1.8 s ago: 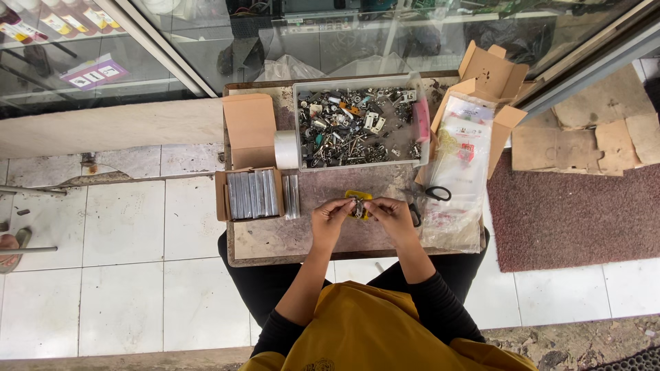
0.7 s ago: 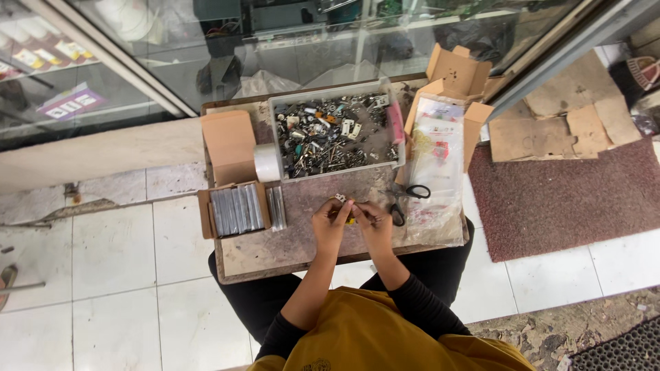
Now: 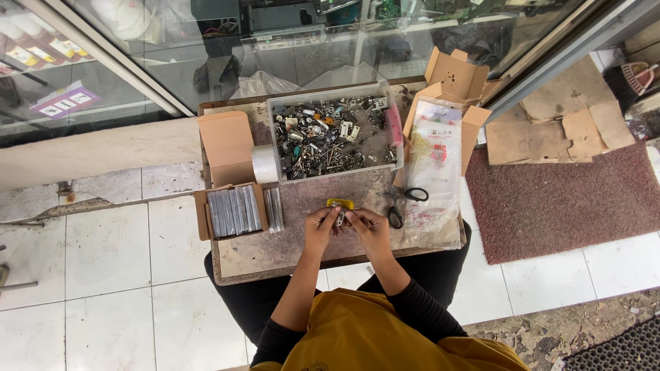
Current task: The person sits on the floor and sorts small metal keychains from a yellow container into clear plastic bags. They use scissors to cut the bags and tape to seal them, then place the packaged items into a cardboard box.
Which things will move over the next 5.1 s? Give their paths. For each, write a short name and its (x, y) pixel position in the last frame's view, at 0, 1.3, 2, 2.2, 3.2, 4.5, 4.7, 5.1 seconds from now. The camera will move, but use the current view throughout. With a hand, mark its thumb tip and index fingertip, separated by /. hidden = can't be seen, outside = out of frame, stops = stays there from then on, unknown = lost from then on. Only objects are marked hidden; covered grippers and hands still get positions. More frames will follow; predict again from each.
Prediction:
small silver metal piece: (339, 216) hidden (355, 181) (338, 203) (346, 201) (342, 208) (340, 211) (338, 213)
left hand: (338, 209)/(341, 221) (326, 215)/(324, 198) (334, 212)/(329, 196) (345, 222)/(332, 205) (345, 217)/(340, 204) (331, 209)/(330, 193) (327, 209)/(330, 199) (328, 208)/(327, 203)
right hand: (346, 213)/(344, 215) (396, 152)/(398, 150) (359, 168)/(362, 174) (346, 197)/(348, 205) (357, 197)/(357, 206) (352, 200)/(355, 212) (350, 205)/(352, 214) (344, 207)/(346, 215)

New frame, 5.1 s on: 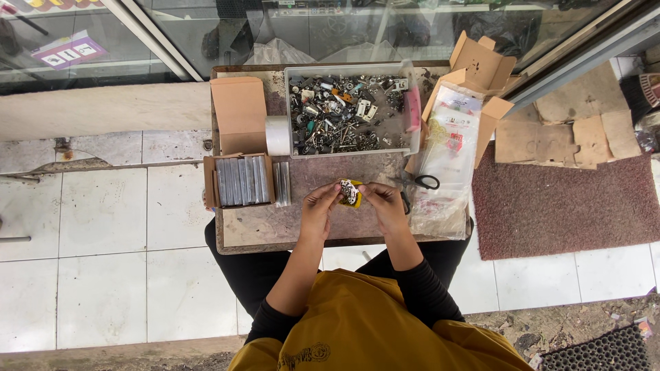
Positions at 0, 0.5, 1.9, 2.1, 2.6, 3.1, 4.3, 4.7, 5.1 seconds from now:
small silver metal piece: (350, 192) (356, 185) (351, 191) (351, 190) (354, 185) (350, 191) (364, 170) (393, 131) hidden
left hand: (339, 186)/(338, 181) (347, 192)/(346, 186) (342, 189)/(340, 182) (343, 190)/(340, 183) (348, 191)/(347, 183) (343, 191)/(341, 186) (346, 192)/(344, 182) (332, 191)/(335, 181) (314, 196)/(317, 185)
right hand: (357, 186)/(358, 194) (368, 181)/(368, 189) (361, 183)/(360, 189) (362, 182)/(358, 187) (366, 178)/(362, 184) (359, 183)/(355, 185) (372, 171)/(372, 177) (394, 126)/(398, 127) (354, 189)/(350, 170)

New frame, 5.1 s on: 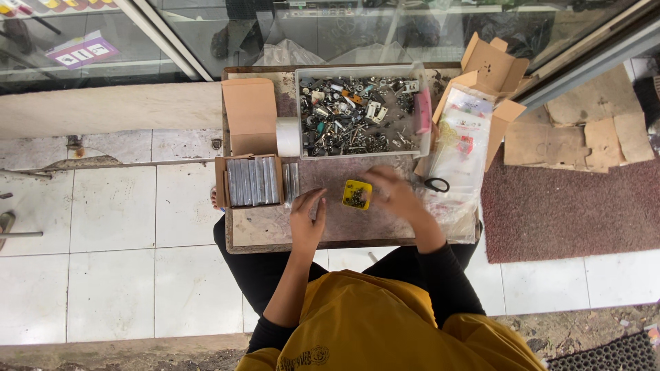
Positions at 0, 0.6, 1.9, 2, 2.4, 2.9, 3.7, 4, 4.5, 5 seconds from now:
small yellow container: (357, 195) (360, 184) stops
clear plastic bag: hidden hidden (491, 146) (490, 152) (365, 195) (338, 191) (330, 191) (325, 182) (328, 190) (330, 190)
left hand: (322, 199)/(326, 188) (310, 207)/(307, 198) (334, 221)/(339, 212) (337, 222)/(342, 212) (338, 208)/(351, 205) (331, 206)/(332, 191) (346, 223)/(342, 200) (324, 215)/(327, 200) (333, 222)/(344, 201) (335, 220)/(345, 207)
right hand: (363, 192)/(359, 173) (360, 197)/(356, 168) (503, 145)/(496, 144) (512, 152)/(505, 151) (379, 229)/(368, 232) (362, 219)/(378, 187) (356, 204)/(353, 202) (348, 216)/(349, 199) (358, 206)/(353, 191) (364, 203)/(380, 167)

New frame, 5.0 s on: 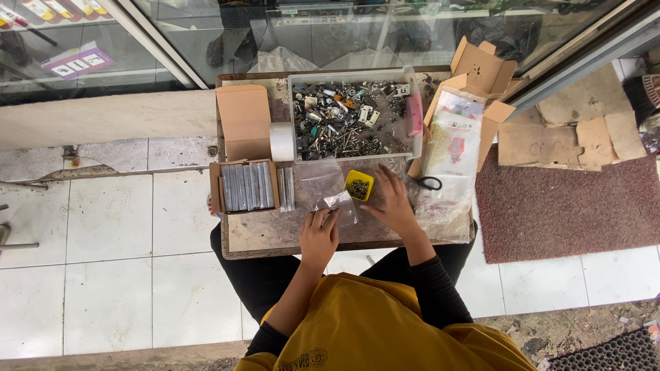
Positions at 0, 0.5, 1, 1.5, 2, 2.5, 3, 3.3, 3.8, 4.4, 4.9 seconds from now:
small yellow container: (359, 185) (379, 203) (365, 220) (363, 208) (357, 202) (359, 197) (356, 187) (361, 184) (380, 185) (384, 181) (384, 181)
clear plastic bag: (325, 193) (328, 190) (331, 189) (326, 188) (324, 186) (336, 186) (343, 195) (349, 196) (338, 190) (340, 185) (330, 162)
left hand: (331, 222)/(340, 209) (339, 211)/(346, 201) (343, 209)/(351, 197) (343, 203)/(350, 190) (338, 198)/(343, 183) (343, 185)/(348, 174) (341, 179)/(351, 172) (343, 180)/(351, 175) (323, 182)/(333, 176) (326, 192)/(333, 165) (334, 195)/(337, 205)
right hand: (358, 204)/(373, 169) (378, 224)/(388, 190) (368, 238)/(366, 204) (366, 224)/(366, 184) (361, 214)/(359, 166) (362, 203)/(345, 153) (350, 174)/(349, 156) (356, 172)/(354, 159) (384, 202)/(383, 166) (348, 193)/(349, 184) (349, 180)/(345, 173)

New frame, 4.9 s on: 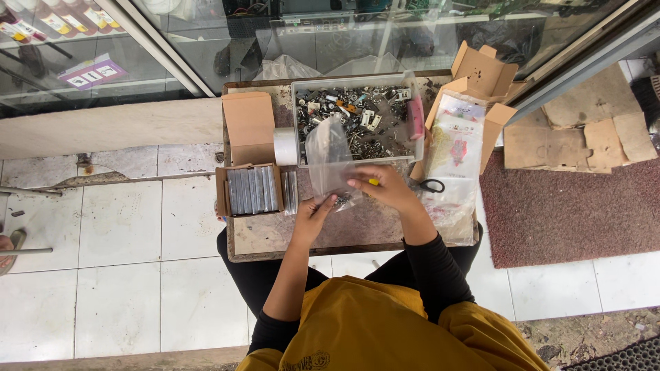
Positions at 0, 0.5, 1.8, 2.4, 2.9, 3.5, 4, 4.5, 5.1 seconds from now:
clear plastic bag: (331, 165) (361, 188) (335, 198) (330, 177) (335, 194) (342, 196) (343, 192) (341, 191) (335, 188)
left hand: (336, 197)/(339, 207) (331, 200)/(338, 198) (334, 208)/(330, 188) (343, 207)/(336, 207) (344, 211)/(341, 198) (338, 207)/(338, 198) (332, 203)/(335, 198) (330, 207)/(333, 200) (344, 215)/(344, 210)
right hand: (349, 182)/(345, 175) (358, 190)/(351, 193) (344, 201)/(337, 199) (354, 202)/(354, 199) (357, 200)/(354, 195) (349, 207)/(346, 200) (356, 197)/(350, 190) (360, 199)/(355, 197) (356, 211)/(355, 194)

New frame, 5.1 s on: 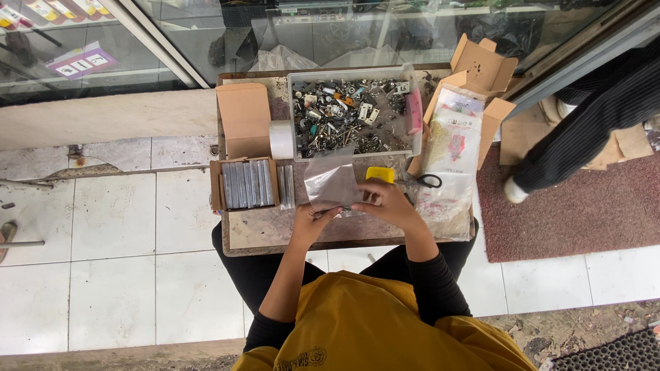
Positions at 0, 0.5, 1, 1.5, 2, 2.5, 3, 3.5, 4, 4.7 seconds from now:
small yellow container: (379, 177) (379, 177) (392, 170) stops
clear plastic bag: (332, 182) (340, 197) (336, 187) stops
left hand: (341, 210)/(341, 204) (337, 210)/(329, 213) (332, 208)/(319, 206) (327, 202)/(318, 192) (335, 217)/(332, 213) (329, 211)/(324, 213) (325, 210)/(322, 211) (333, 220)/(330, 213) stops
right hand: (354, 206)/(352, 188) (361, 208)/(363, 207) (368, 194)/(367, 191) (341, 217)/(342, 207) (349, 211)/(352, 205) (360, 203)/(365, 205) (340, 215)/(340, 212) (343, 214)/(345, 208) (360, 215)/(362, 205) (347, 216)/(347, 210)

